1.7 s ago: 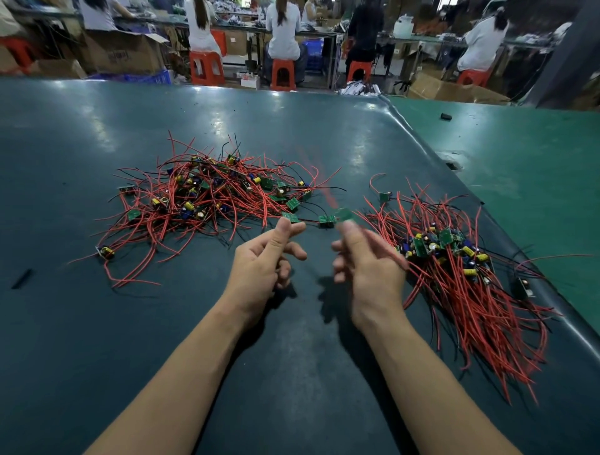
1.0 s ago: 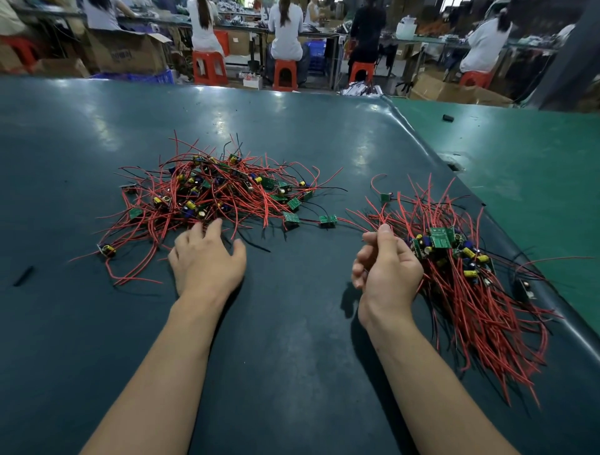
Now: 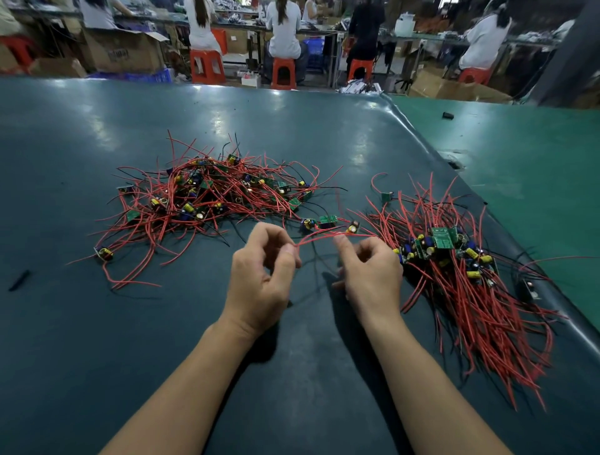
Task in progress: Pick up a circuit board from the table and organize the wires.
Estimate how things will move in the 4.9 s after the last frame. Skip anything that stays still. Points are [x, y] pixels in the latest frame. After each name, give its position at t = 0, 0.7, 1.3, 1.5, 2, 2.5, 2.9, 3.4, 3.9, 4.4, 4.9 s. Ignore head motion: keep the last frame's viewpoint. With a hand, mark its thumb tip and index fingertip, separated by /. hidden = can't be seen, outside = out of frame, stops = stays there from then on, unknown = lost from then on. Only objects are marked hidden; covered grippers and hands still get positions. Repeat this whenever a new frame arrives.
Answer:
green circuit board with red wires: [352, 227] [350, 223] [364, 219] [366, 221] [318, 248] [298, 228] [284, 231] [316, 261] [317, 278] [312, 274] [311, 270]
green circuit board with red wires: [307, 225] [307, 274] [243, 244] [240, 247] [233, 255] stops
left hand: [289, 244]/[291, 248] [294, 236]/[300, 275] [253, 231]/[244, 225] [266, 232]/[246, 211] [309, 239]/[316, 250] [294, 230]/[305, 224] [279, 220]/[296, 225] [312, 245]/[325, 259] [328, 266]/[326, 279] [316, 260]/[321, 276] [316, 256]/[322, 268]
right hand: [336, 234]/[349, 255] [361, 221]/[356, 215] [371, 219]/[370, 209] [372, 221]/[372, 223] [334, 230]/[328, 236] [312, 243]/[311, 236] [330, 236]/[325, 229] [318, 248]/[312, 246] [356, 223]/[356, 227] [372, 220]/[371, 233] [331, 231]/[320, 246]

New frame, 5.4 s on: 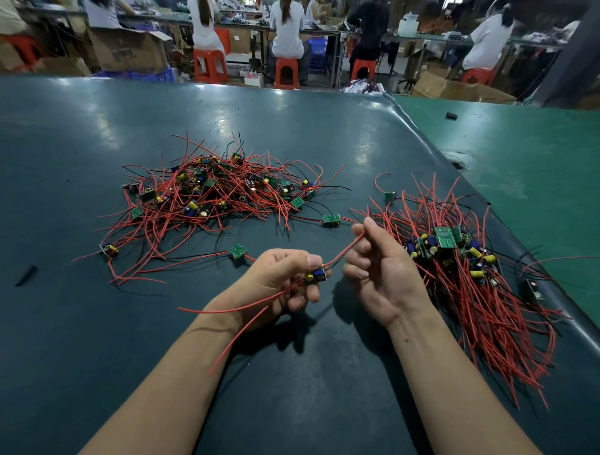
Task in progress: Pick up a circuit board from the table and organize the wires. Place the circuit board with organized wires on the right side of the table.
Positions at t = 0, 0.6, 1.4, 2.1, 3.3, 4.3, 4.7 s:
green circuit board with red wires: [317, 276] [316, 277] [305, 237] [300, 239] [297, 241] [340, 213] [424, 248]
left hand: [322, 259]/[330, 279] [324, 265]/[326, 282] [298, 234]/[295, 236] [308, 238]/[288, 247] [314, 245]/[291, 257] [332, 209]/[336, 210] [430, 251]/[408, 249]
right hand: [364, 218]/[357, 231] [386, 218]/[393, 241] [313, 238]/[310, 234] [320, 225]/[320, 235] [319, 228]/[309, 254] [321, 238]/[316, 261] [295, 266]/[300, 282]

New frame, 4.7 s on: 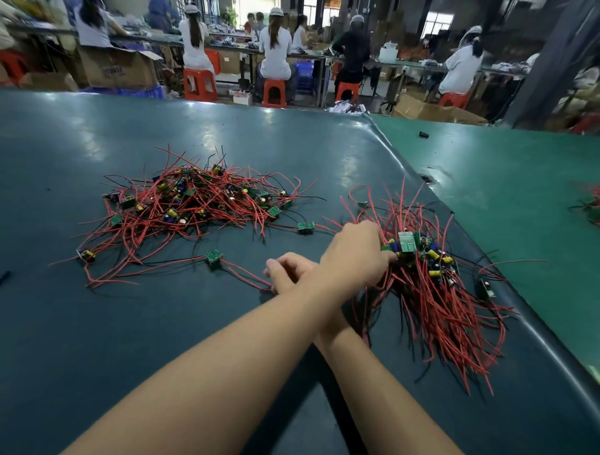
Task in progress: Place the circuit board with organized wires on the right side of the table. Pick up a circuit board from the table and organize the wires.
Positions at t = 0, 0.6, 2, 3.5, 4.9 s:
green circuit board with red wires: [387, 250] [385, 262] stops
green circuit board with red wires: [214, 258] [214, 258] [232, 231] [252, 284] [264, 282]
left hand: [394, 254]/[375, 252] [314, 202]/[308, 207] [239, 236]/[225, 216] [264, 251]/[281, 243] [281, 258]/[277, 291]
right hand: [268, 268]/[273, 283] [321, 247]/[319, 245] [309, 236]/[313, 239] [280, 250]/[271, 245] [277, 256]/[272, 255]

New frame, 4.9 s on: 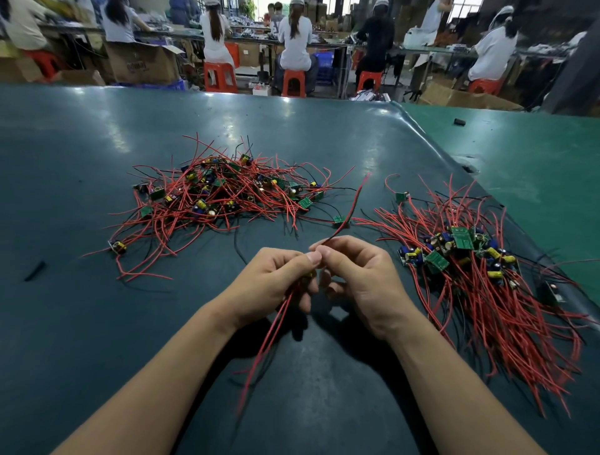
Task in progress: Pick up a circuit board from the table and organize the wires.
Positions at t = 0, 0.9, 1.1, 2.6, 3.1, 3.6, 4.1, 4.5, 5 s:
green circuit board with red wires: [304, 280] [302, 307] [305, 266] [279, 216] [307, 234] [318, 240] [311, 246] [299, 244] [306, 239]
left hand: [321, 254]/[316, 289] [336, 288]/[312, 323] [317, 241]/[319, 283] [278, 216]/[293, 201] [318, 245]/[309, 224] [329, 256]/[319, 237] [318, 255]/[308, 257] [303, 255]/[293, 254] [312, 253]/[304, 240]
right hand: [317, 251]/[311, 251] [367, 217]/[366, 224] [385, 209]/[374, 217] [343, 221]/[322, 240] [336, 228]/[317, 236] [333, 233]/[335, 241] [377, 212]/[367, 218] [394, 214]/[383, 226] [334, 224]/[319, 242]

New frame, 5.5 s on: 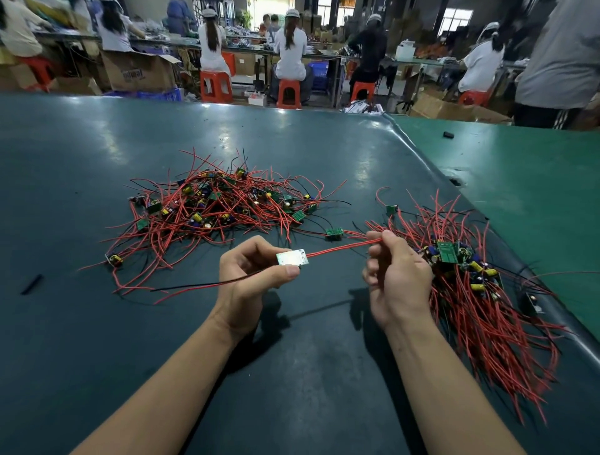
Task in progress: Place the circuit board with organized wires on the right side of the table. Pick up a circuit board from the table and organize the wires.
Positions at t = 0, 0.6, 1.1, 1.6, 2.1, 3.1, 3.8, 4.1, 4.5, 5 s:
green circuit board with red wires: [292, 258] [312, 255] hidden hidden hidden hidden [395, 290] stops
green circuit board with red wires: hidden hidden hidden hidden hidden [337, 244] [309, 261] [310, 264] [304, 260] [305, 268]
left hand: [296, 276]/[284, 268] [304, 243]/[301, 275] [293, 239]/[303, 262] [236, 248]/[210, 226] [234, 239]/[233, 243] [296, 253]/[296, 274] [306, 251]/[297, 264] [308, 252]/[295, 269] [304, 250]/[304, 265] [318, 259]/[307, 276]
right hand: [382, 232]/[367, 236] [305, 263]/[301, 269] [410, 240]/[386, 247] [355, 251]/[347, 248] [353, 251]/[343, 248] [344, 240]/[339, 240] [311, 260]/[310, 252] [318, 250]/[312, 253] [321, 249]/[320, 253] [311, 256]/[309, 258]

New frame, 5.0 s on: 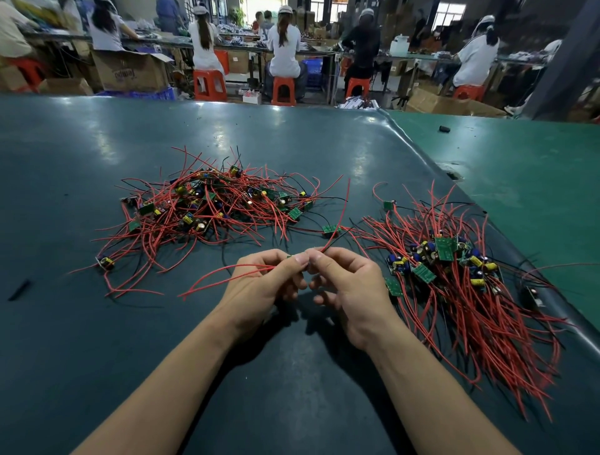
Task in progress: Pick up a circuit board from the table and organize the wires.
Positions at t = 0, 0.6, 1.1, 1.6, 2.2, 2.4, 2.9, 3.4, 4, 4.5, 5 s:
green circuit board with red wires: [302, 265] [298, 265] [302, 267] [292, 256] [304, 268] [303, 268] [302, 266] [248, 247] [314, 251] [315, 281] [320, 290]
left hand: [314, 256]/[304, 273] [304, 258]/[299, 275] [303, 259]/[305, 275] [295, 246]/[299, 263] [308, 259]/[310, 276] [305, 258]/[307, 275] [302, 257]/[304, 274] [258, 235]/[257, 255] [303, 262]/[309, 269] [324, 272]/[317, 276] [324, 279]/[310, 290]
right hand: [307, 253]/[306, 256] [346, 237]/[354, 219] [371, 234]/[370, 228] [351, 226]/[358, 224] [362, 230]/[362, 236] [380, 225]/[379, 235] [314, 248]/[308, 255] [386, 232]/[377, 237] [325, 234]/[309, 250] [309, 252]/[299, 255] [309, 257]/[307, 273]

